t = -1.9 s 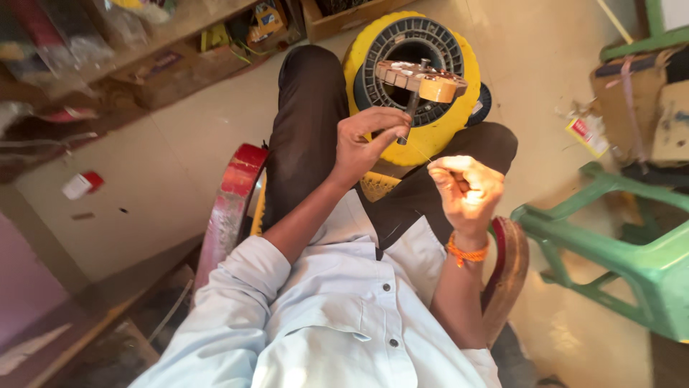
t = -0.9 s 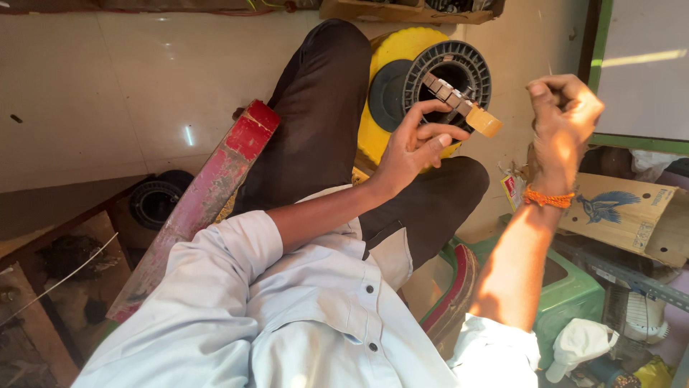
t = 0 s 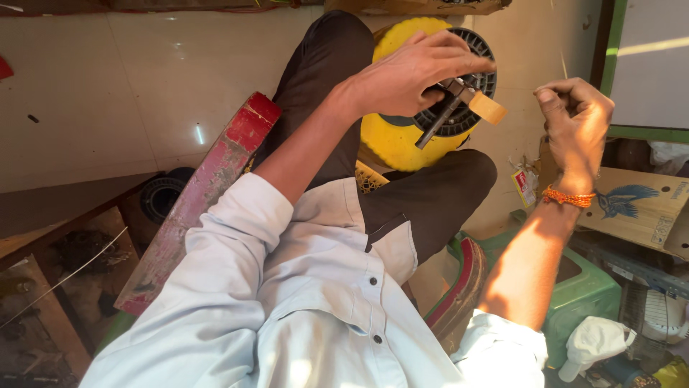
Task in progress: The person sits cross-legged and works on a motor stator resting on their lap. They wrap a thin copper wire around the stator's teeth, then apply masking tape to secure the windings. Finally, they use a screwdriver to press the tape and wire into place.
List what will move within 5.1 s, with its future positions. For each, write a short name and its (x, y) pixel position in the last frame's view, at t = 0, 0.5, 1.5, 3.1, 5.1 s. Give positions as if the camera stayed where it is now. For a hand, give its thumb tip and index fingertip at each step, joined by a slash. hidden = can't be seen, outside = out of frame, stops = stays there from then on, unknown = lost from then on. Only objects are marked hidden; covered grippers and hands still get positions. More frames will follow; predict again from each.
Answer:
round slotted motor stator with shaft: (456, 88) (459, 97) (453, 100) (401, 86) (440, 104)
thin copper wire: (531, 93) (529, 103) (521, 154) hidden hidden
left hand: (435, 102)/(490, 67) (460, 120)/(482, 92) (452, 118)/(473, 91) (396, 107)/(425, 78) outside
right hand: (538, 90)/(542, 93) (538, 103)/(541, 102) (529, 151)/(532, 153) (405, 149)/(406, 141) (500, 239)/(502, 234)

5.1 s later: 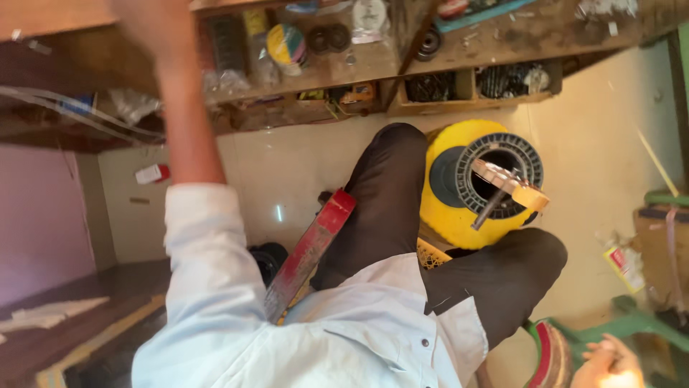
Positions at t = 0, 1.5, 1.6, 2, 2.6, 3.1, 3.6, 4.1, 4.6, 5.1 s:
round slotted motor stator with shaft: (506, 181) (463, 190) (465, 189) (473, 186) (486, 178) (403, 244) (506, 218) (435, 176) (412, 155) (416, 155)
green-handled screwdriver: hidden (539, 243) (541, 245) (548, 239) (589, 300) (543, 163) hidden hidden hidden hidden
left hand: outside (470, 187)/(463, 180) unknown
right hand: (605, 333)/(606, 327) (515, 231)/(542, 231) (517, 233)/(545, 232) (533, 226)/(552, 230) (580, 294)/(596, 291) (594, 92)/(573, 100) unknown

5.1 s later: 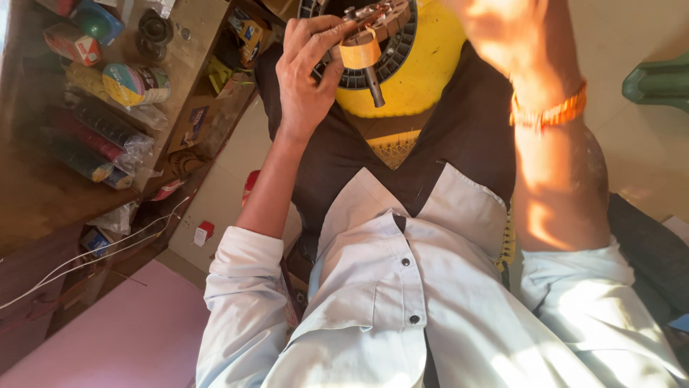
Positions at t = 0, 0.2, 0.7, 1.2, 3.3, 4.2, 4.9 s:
round slotted motor stator with shaft: (368, 26) (371, 27) (371, 24) (375, 24) (389, 29) (373, 16) (377, 16)
tan tape strip: (361, 53) (372, 66) (379, 57) (373, 59) (407, 21) (347, 50) (360, 55)
thin copper wire: hidden (396, 62) (456, 21) hidden hidden outside outside
left hand: (337, 52)/(346, 25) (340, 57)/(350, 26) (337, 49)/(348, 22) (341, 43)/(351, 15) (376, 29)/(366, 21) (332, 47)/(354, 15) (347, 46)/(362, 10)

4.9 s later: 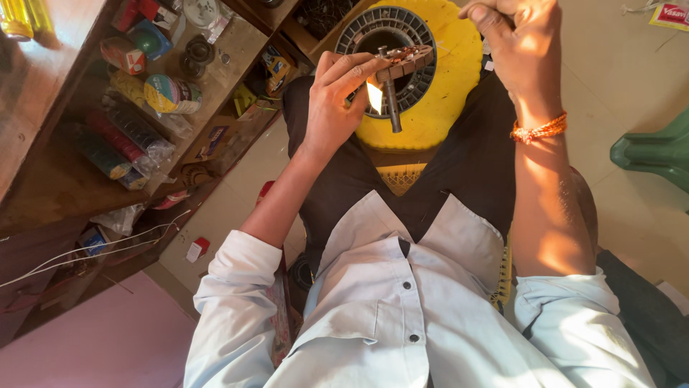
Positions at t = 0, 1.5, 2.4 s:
round slotted motor stator with shaft: (394, 65) (398, 70) (431, 51)
tan tape strip: (375, 96) (380, 100) (443, 52)
thin copper wire: (455, 19) (489, 10) hidden
left hand: (364, 87)/(381, 57) (386, 88)/(390, 59) (436, 55)/(444, 27)
right hand: (472, 12)/(467, 17) (500, 11)/outside (469, 65)/(455, 36)

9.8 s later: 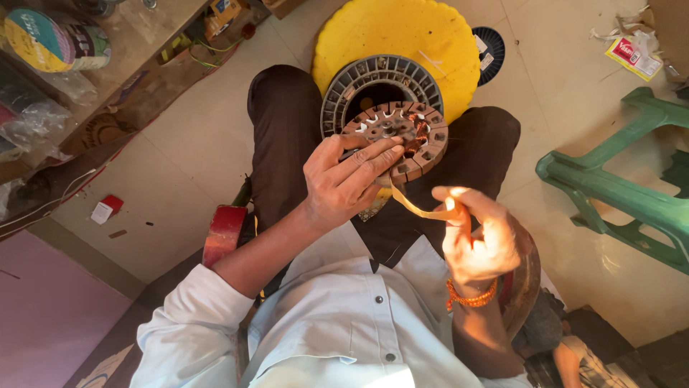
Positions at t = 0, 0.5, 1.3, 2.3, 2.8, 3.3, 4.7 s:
round slotted motor stator with shaft: (395, 140) (401, 140) (407, 126) (405, 119) (403, 131) (402, 140) (413, 141)
tan tape strip: (420, 210) (426, 230) (418, 194) (430, 159) (438, 176) (441, 191) (460, 185)
left hand: (376, 169)/(397, 144) (387, 170)/(405, 143) (391, 154)/(412, 126) (391, 149)/(410, 121) (395, 160)/(410, 134) (398, 173)/(407, 144) (407, 171)/(423, 146)
right hand: (449, 197)/(462, 193) (420, 226)/(438, 198) (431, 201)/(430, 179) (458, 160)/(461, 151) (457, 182)/(474, 187) (465, 197)/(483, 200) (488, 191)/(502, 198)

